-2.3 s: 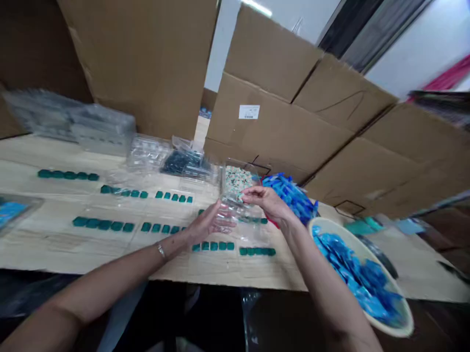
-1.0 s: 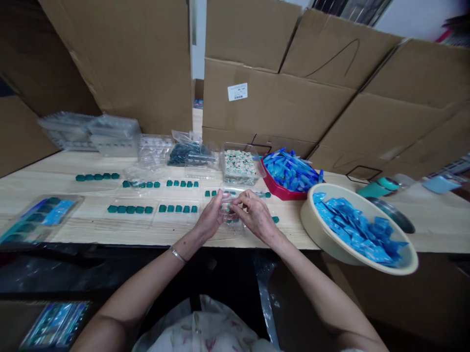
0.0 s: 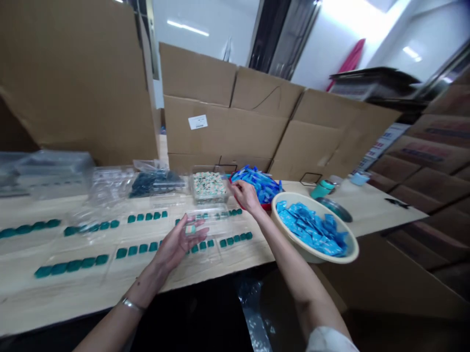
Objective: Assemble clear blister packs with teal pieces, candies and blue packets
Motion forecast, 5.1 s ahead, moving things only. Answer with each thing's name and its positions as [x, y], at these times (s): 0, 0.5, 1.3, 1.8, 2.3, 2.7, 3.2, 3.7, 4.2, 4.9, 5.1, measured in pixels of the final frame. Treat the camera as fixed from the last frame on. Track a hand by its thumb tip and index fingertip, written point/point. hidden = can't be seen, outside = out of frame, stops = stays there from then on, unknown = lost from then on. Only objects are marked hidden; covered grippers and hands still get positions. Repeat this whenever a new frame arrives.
clear blister tray: [207, 225] [212, 218] [217, 221] [212, 223] [211, 223] [213, 220] [188, 225] outside outside outside outside
small white-green candy: [191, 230] [196, 217] [195, 222] [196, 223] [194, 224] [196, 222] [162, 231] outside outside outside outside
blue stick packet: hidden hidden [225, 205] [216, 209] [213, 209] [213, 209] [187, 208] outside outside hidden hidden
light blue sachet: hidden hidden hidden hidden hidden [220, 222] [190, 228] outside outside outside outside
clear insert with teal pieces: [28, 229] [28, 229] [28, 229] [28, 229] [28, 229] [28, 229] [28, 229] [28, 229] [28, 224] outside outside
left hand: [191, 217]/[196, 218] [199, 207]/[202, 207] [194, 209]/[201, 212] [199, 214]/[205, 214] [198, 214]/[205, 214] [197, 212]/[204, 213] [158, 216]/[169, 215] outside outside outside outside

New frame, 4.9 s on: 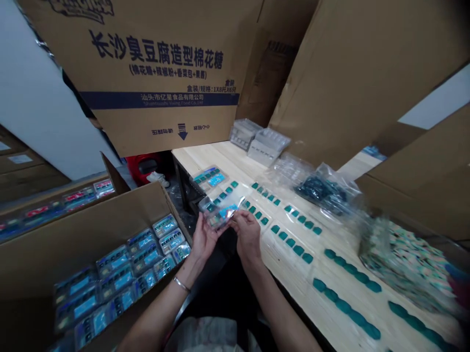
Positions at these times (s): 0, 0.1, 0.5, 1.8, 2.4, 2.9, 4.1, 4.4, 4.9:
clear blister tray: [220, 211] [219, 211] [216, 212] [208, 176] [217, 179] [217, 179] [217, 179] hidden hidden
light blue sachet: [227, 211] [229, 211] [224, 215] [214, 178] [217, 177] [217, 177] [217, 177] hidden hidden
clear insert with teal pieces: [222, 197] [219, 202] [215, 205] [206, 172] [207, 174] [207, 174] hidden hidden hidden
clear blister tray: hidden hidden hidden hidden hidden hidden outside [384, 321] [381, 302]
left hand: [204, 212]/[214, 207] [200, 212]/[215, 208] [204, 214]/[208, 213] [195, 176]/[190, 174] [295, 188]/[298, 184] [345, 210]/[344, 203] [461, 346]/[455, 307] [394, 273]/[395, 265] [377, 249]/[387, 249]
right hand: [235, 211]/[236, 213] [232, 216]/[232, 217] [226, 225]/[225, 231] [221, 169]/[222, 171] [358, 236]/[348, 233] [437, 323]/[415, 313] outside/[452, 319] outside outside

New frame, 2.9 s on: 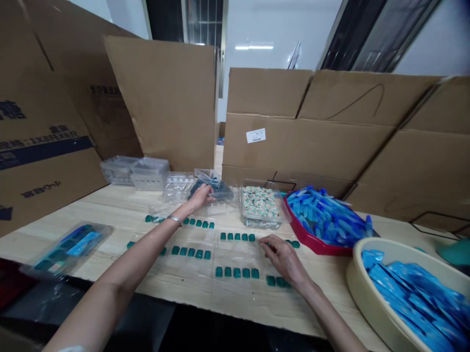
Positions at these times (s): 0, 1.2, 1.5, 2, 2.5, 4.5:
clear blister tray: hidden [238, 305] [243, 269] [245, 252] [244, 242] [266, 251]
left hand: [215, 199]/[213, 195] [245, 260]/[250, 232] [235, 230]/[237, 223] [232, 217]/[236, 214] [235, 222]/[239, 222] [246, 239]/[249, 221]
right hand: [263, 243]/[258, 245] [256, 264]/[244, 244] [292, 221]/[287, 217] [302, 217]/[301, 216] unknown

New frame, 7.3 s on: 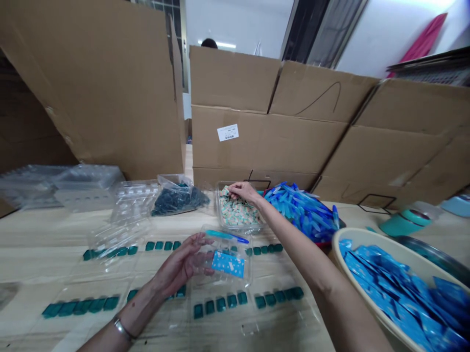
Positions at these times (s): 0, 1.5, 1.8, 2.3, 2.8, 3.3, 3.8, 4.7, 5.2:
clear blister tray: [222, 257] [222, 261] [222, 259] [218, 255] [225, 279] [232, 298] [234, 299] [236, 307] [221, 298]
blue stick packet: [227, 237] [228, 240] [227, 239] [221, 237] [219, 254] [231, 267] [234, 269] [239, 277] [218, 268]
light blue sachet: [228, 264] [228, 268] [228, 266] [225, 262] hidden hidden hidden hidden [233, 306]
small white-green candy: hidden hidden hidden [226, 208] [216, 284] [222, 296] [224, 309] [221, 315] [196, 318]
left hand: [201, 246]/[205, 234] [202, 248]/[207, 237] [201, 248]/[206, 236] [197, 245]/[202, 234] [207, 277]/[208, 256] [213, 300]/[209, 273] [215, 304]/[211, 275] [215, 309]/[215, 282] [194, 305]/[194, 276]
right hand: [229, 188]/[227, 191] [231, 205]/[231, 206] [231, 204]/[228, 204] [229, 211]/[225, 204] [221, 283]/[212, 279] [229, 297]/[225, 296] [232, 307]/[226, 302] [226, 322]/[221, 322] [250, 212]/[245, 212]

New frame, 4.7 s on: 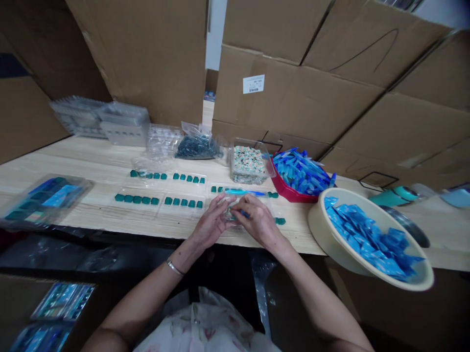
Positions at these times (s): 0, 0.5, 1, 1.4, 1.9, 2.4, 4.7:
clear blister tray: [241, 207] [232, 201] [233, 198] [235, 201] [234, 203] [233, 202] [242, 204]
blue stick packet: [245, 193] [232, 186] [231, 184] [233, 186] [234, 188] [233, 189] [243, 189]
light blue sachet: hidden [239, 206] [238, 202] [240, 205] [241, 207] [240, 207] [248, 210]
small white-green candy: [231, 208] [215, 207] [216, 204] [218, 205] [220, 207] [218, 206] [223, 208]
left hand: [227, 204]/[227, 195] [215, 199]/[214, 189] [215, 196]/[214, 187] [217, 198]/[217, 189] [219, 198]/[219, 190] [217, 198]/[216, 190] [222, 202]/[225, 191]
right hand: [234, 211]/[230, 212] [258, 163]/[254, 164] unknown

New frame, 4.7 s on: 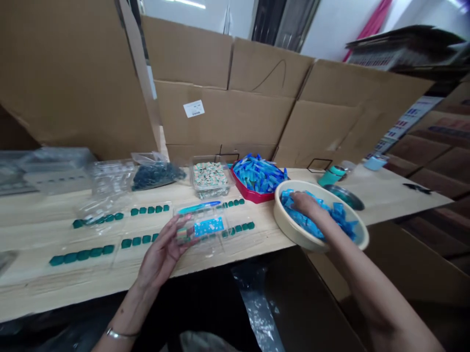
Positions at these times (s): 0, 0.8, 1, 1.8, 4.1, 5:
clear blister tray: [201, 223] outside outside outside outside outside
blue stick packet: [200, 207] outside outside outside outside outside
light blue sachet: [209, 227] outside outside outside outside outside
small white-green candy: [182, 234] outside outside outside hidden hidden
clear insert with teal pieces: [81, 255] [81, 255] [70, 267] [22, 268] outside outside
left hand: [179, 227]/[182, 214] outside outside outside outside [118, 166]/[115, 160]

